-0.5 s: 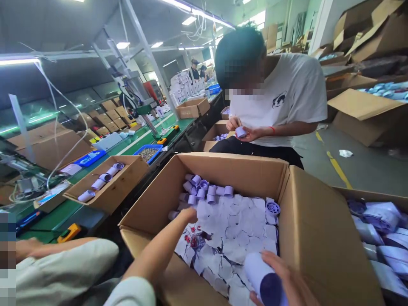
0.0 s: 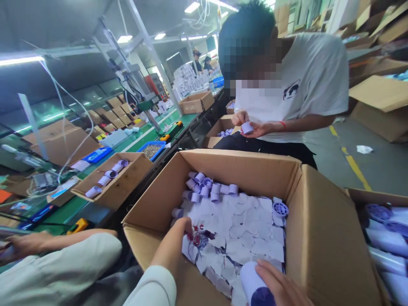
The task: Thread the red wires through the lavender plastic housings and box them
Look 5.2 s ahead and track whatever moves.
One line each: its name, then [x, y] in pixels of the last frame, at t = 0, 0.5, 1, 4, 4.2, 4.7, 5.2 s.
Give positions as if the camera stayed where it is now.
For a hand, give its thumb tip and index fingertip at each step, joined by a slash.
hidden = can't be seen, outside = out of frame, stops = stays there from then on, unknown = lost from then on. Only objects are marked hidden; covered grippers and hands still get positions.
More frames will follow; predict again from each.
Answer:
lavender plastic housing: hidden [266, 289] outside outside outside outside hidden

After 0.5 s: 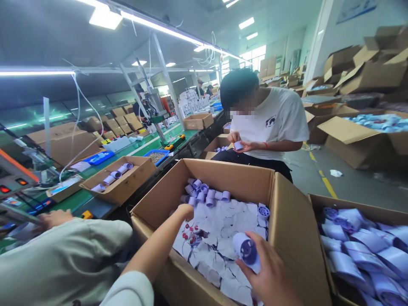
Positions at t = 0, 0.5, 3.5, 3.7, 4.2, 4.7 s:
lavender plastic housing: [247, 252] [233, 261] outside outside outside outside
small round component with red wires: hidden [251, 256] outside outside hidden hidden
right hand: [240, 255]/[244, 236] [229, 264]/[234, 240] outside outside outside outside

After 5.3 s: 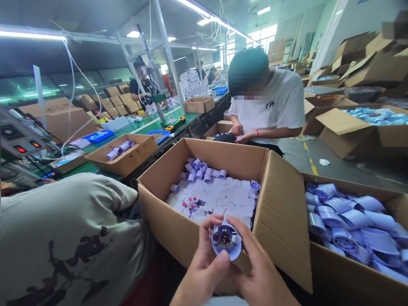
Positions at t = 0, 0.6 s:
lavender plastic housing: [226, 241] [234, 245]
left hand: [221, 257]/[220, 227] [234, 251]/[225, 223]
right hand: [225, 254]/[226, 220] [242, 251]/[231, 233]

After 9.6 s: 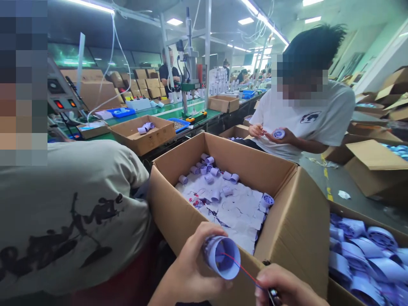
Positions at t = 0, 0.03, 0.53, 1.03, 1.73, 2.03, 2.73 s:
lavender plastic housing: [222, 256] [223, 257] [220, 269] [233, 286] [238, 274] [240, 253] [248, 247]
small round component with red wires: hidden hidden hidden [244, 292] [240, 275] [239, 252] hidden
left hand: [229, 287]/[226, 237] [230, 290]/[226, 237] outside/[226, 248] outside/[246, 265] outside/[233, 250] [225, 266]/[235, 237] [243, 253]/[249, 224]

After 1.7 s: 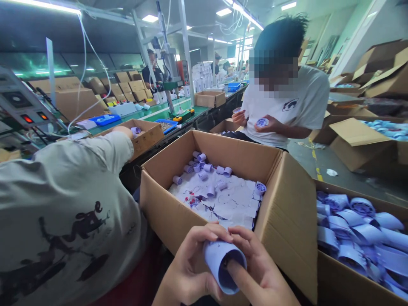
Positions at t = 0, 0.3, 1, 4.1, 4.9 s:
lavender plastic housing: [225, 265] [227, 245] [237, 237] hidden hidden
lavender plastic housing: hidden hidden hidden [236, 190] [231, 232]
small round component with red wires: [228, 265] [227, 243] hidden hidden hidden
left hand: [221, 303]/[217, 243] [212, 259]/[222, 230] [232, 243]/[236, 215] [230, 196]/[237, 179] [225, 237]/[234, 219]
right hand: [235, 259]/[228, 232] [223, 265]/[228, 222] [240, 251]/[239, 221] unknown

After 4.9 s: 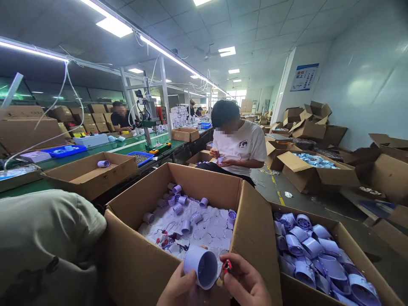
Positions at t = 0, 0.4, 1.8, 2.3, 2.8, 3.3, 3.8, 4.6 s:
lavender plastic housing: [201, 266] [194, 264] [187, 249] [198, 259] [208, 275] [212, 275] [216, 269] [218, 259]
small round component with red wires: hidden [230, 274] hidden hidden hidden hidden hidden [217, 255]
left hand: [194, 271]/[204, 251] [195, 281]/[194, 244] [178, 246]/[188, 239] [189, 275]/[190, 236] [215, 285]/[204, 257] [214, 282]/[206, 257] [216, 275]/[209, 254] [215, 255]/[217, 240]

